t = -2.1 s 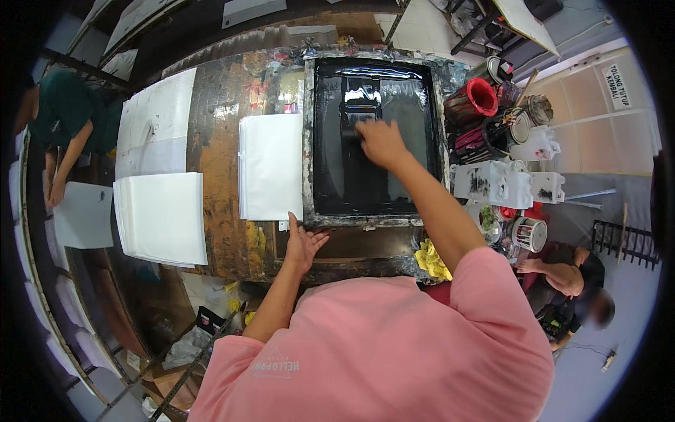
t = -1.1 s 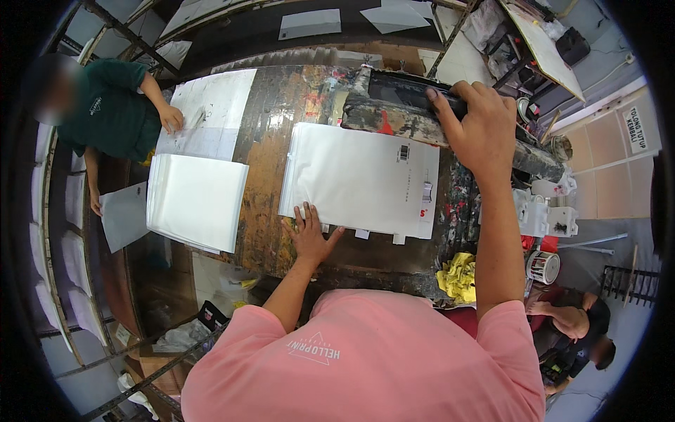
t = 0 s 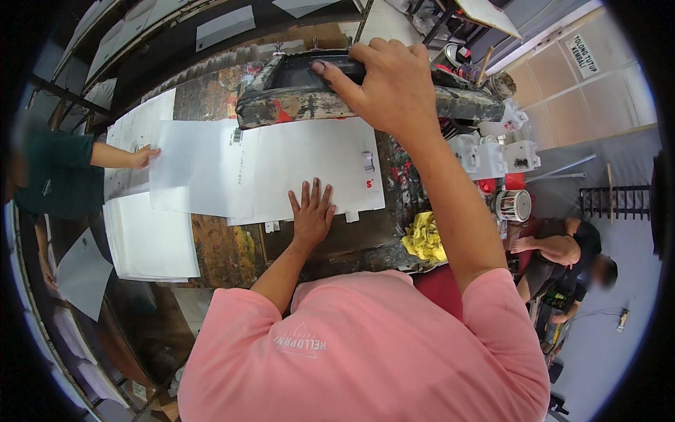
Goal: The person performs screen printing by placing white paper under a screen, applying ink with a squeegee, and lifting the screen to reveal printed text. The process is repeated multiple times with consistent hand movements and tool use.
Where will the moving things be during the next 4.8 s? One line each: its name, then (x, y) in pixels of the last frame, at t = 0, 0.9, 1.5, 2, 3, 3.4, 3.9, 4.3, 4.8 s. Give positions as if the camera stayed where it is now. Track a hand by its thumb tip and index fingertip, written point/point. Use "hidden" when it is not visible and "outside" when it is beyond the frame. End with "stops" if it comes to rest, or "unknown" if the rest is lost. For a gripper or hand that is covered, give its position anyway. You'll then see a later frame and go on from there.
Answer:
ink-stained screen printing frame: (364, 90) (351, 130) (347, 133) (360, 123) (361, 94) (355, 95) (364, 85) (365, 84) (359, 119)
small black squeegee: (348, 71) (361, 191) (332, 115) (355, 162) (357, 69) (357, 74) (345, 59) (343, 60) (356, 149)
white sheet: (311, 171) (311, 171) (311, 171) (311, 171) (311, 171) (292, 172) (111, 318) stops
left hand: (334, 205)/(329, 185) (271, 209)/(304, 211) (273, 210)/(298, 221) (249, 206)/(293, 191) (296, 218)/(257, 203) (279, 191)/(248, 181) (329, 209)/(323, 185) (337, 207)/(326, 184) (253, 195)/(301, 186)
right hand: (322, 75)/(360, 58) (360, 205)/(353, 187) (334, 121)/(328, 109) (335, 170)/(356, 149) (326, 71)/(358, 60) (331, 77)/(364, 68) (321, 63)/(356, 55) (320, 62)/(356, 55) (351, 162)/(358, 142)

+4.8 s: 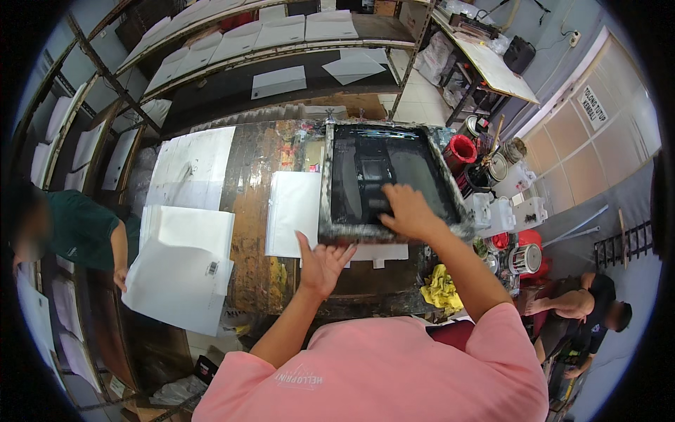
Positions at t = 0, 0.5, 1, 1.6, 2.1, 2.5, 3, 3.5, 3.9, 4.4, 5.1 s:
ink-stained screen printing frame: (390, 179) (381, 194) (381, 194) (381, 194) (381, 194) (389, 186) (395, 151) (401, 144) (399, 155) (397, 154) (393, 177)
small black squeegee: (386, 204) (371, 140) (371, 183) (381, 246) (372, 173) (378, 228) (384, 138) (387, 124) (386, 143) (379, 127) (378, 190)
white sheet: (295, 214) (295, 214) (295, 214) (295, 214) (295, 214) (295, 214) (295, 214) (330, 212) (263, 217) (168, 339) (168, 339)
left hand: (297, 231)/(336, 232) (308, 257)/(324, 268) (310, 254)/(332, 262) (311, 248)/(332, 261) (311, 255)/(328, 271) (302, 244)/(334, 247) (318, 269)/(290, 249) (303, 230)/(280, 219) (291, 247)/(280, 229) (362, 255)/(359, 237) (299, 232)/(325, 212)
right hand: (381, 214)/(388, 198) (371, 148)/(366, 141) (371, 190)/(367, 179) (376, 252)/(371, 240) (369, 178)/(364, 170) (368, 238)/(381, 219) (366, 139)/(393, 134) (368, 124)/(393, 121) (370, 145)/(392, 138) (363, 127)/(389, 124) (367, 196)/(383, 172)

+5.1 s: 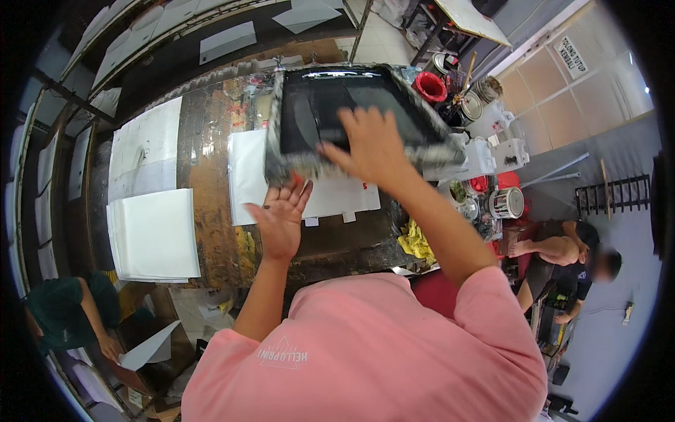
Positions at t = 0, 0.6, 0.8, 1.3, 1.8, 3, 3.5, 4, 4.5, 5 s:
ink-stained screen printing frame: (356, 121) (343, 143) (343, 143) (347, 122) (357, 97) (362, 95) (359, 101) (364, 104) (362, 105) (358, 122)
small black squeegee: (340, 137) (336, 151) (330, 119) (344, 152) (335, 83) (329, 78) (326, 74) (331, 96) (326, 91) (337, 137)
left hand: (255, 197)/(283, 169) (272, 218)/(294, 233) (272, 216)/(294, 232) (264, 208)/(293, 180) (288, 226)/(256, 212) (336, 210)/(331, 190) (335, 211)/(330, 192) (330, 205)/(326, 190) (335, 210)/(330, 192) (255, 201)/(281, 167)
right hand: (327, 146)/(344, 117) (336, 155)/(328, 144) (332, 128)/(325, 116) (328, 158)/(348, 140) (313, 89)/(344, 78) (308, 82)/(341, 71) (305, 78)/(335, 64) (310, 100)/(341, 87) (307, 95)/(338, 81) (326, 145)/(340, 116)

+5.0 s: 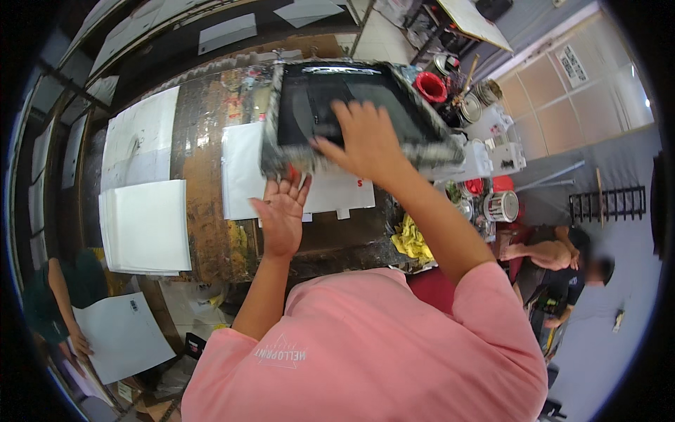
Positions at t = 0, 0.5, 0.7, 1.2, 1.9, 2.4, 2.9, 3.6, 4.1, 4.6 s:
ink-stained screen printing frame: (356, 118) (340, 138) (340, 138) (340, 125) (351, 90) (358, 95) (359, 87) (360, 88) (340, 136) (341, 138)
small black squeegee: (334, 132) (338, 179) (326, 120) (342, 168) (339, 65) (334, 80) (334, 66) (334, 65) (343, 187) (327, 125)
white sheet: (251, 174) (251, 174) (251, 174) (251, 174) (251, 174) (246, 165) (92, 283) stops
left hand: (249, 194)/(276, 160) (267, 207)/(290, 223) (270, 206)/(290, 223) (305, 217)/(297, 192) (288, 217)/(249, 204) (218, 200)/(189, 191) (329, 203)/(324, 183) (330, 205)/(322, 183) (285, 210)/(301, 210) (284, 212)/(298, 219)
right hand: (324, 140)/(338, 111) (335, 190)/(328, 174) (330, 127)/(324, 117) (332, 174)/(344, 153) (317, 65)/(347, 56) (315, 84)/(346, 69) (312, 71)/(344, 59) (313, 70)/(345, 59) (348, 197)/(341, 179) (329, 130)/(323, 122)

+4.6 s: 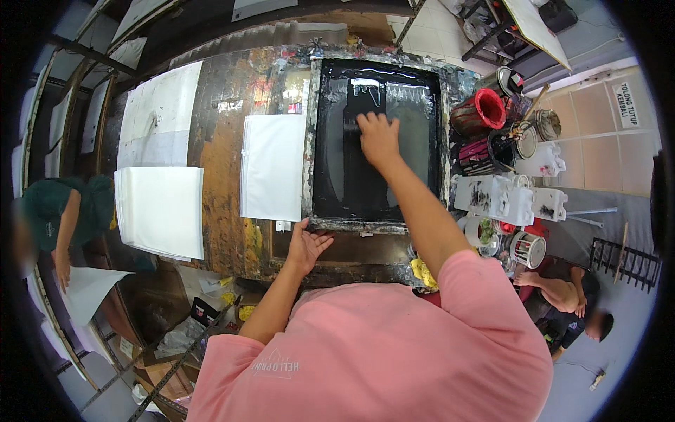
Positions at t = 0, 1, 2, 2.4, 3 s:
ink-stained screen printing frame: (378, 142) (394, 123) (412, 130) (414, 125) (409, 124)
small black squeegee: (364, 126) (400, 113) (389, 111) (378, 90) (383, 86)
white sheet: (273, 167) (325, 166) (263, 148) (87, 189) (87, 189)
left hand: (305, 217)/(319, 221) (257, 199)/(246, 191) (260, 179)/(240, 161) (351, 217)/(353, 197) (355, 219)/(355, 193)
right hand: (365, 131)/(359, 121) (368, 115)/(403, 103) (363, 111)/(404, 101) (349, 95)/(393, 78) (347, 93)/(394, 73)

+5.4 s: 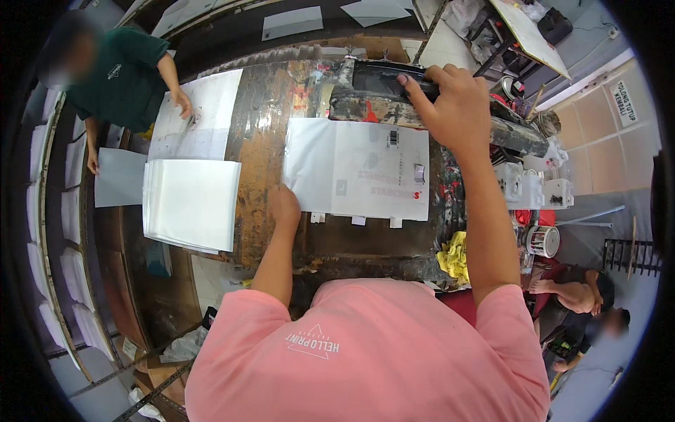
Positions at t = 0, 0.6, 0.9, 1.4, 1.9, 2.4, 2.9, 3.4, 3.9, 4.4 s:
ink-stained screen printing frame: (432, 103) (430, 119) (435, 115) (439, 99) (440, 95) (415, 144) (400, 145) (400, 141) (432, 117) (438, 88)
small black squeegee: (424, 84) (418, 111) (419, 102) (413, 71) (418, 65) (407, 168) (394, 184) (402, 168) (421, 104) (414, 62)
white sheet: (355, 169) (354, 179) (357, 174) (192, 115) stops
white sheet: hidden hidden hidden (309, 166) (309, 166) (309, 166) (309, 166) (309, 166) (309, 166) (356, 173)
left hand: (288, 193)/(285, 194) (298, 181)/(294, 180) (297, 163)/(293, 159) (377, 219)/(375, 196) (389, 236)/(383, 198) (297, 199)/(341, 198) (333, 215)/(344, 221) (353, 227)/(344, 227) (326, 176)/(315, 159) (286, 179)/(281, 189)
right hand: (405, 81)/(433, 83) (398, 110)/(425, 109) (399, 101)/(427, 101) (397, 72)/(423, 68) (400, 63)/(424, 54) (405, 177)/(407, 158) (392, 190)/(388, 178) (402, 180)/(398, 163) (400, 104)/(428, 102) (400, 60)/(427, 61)

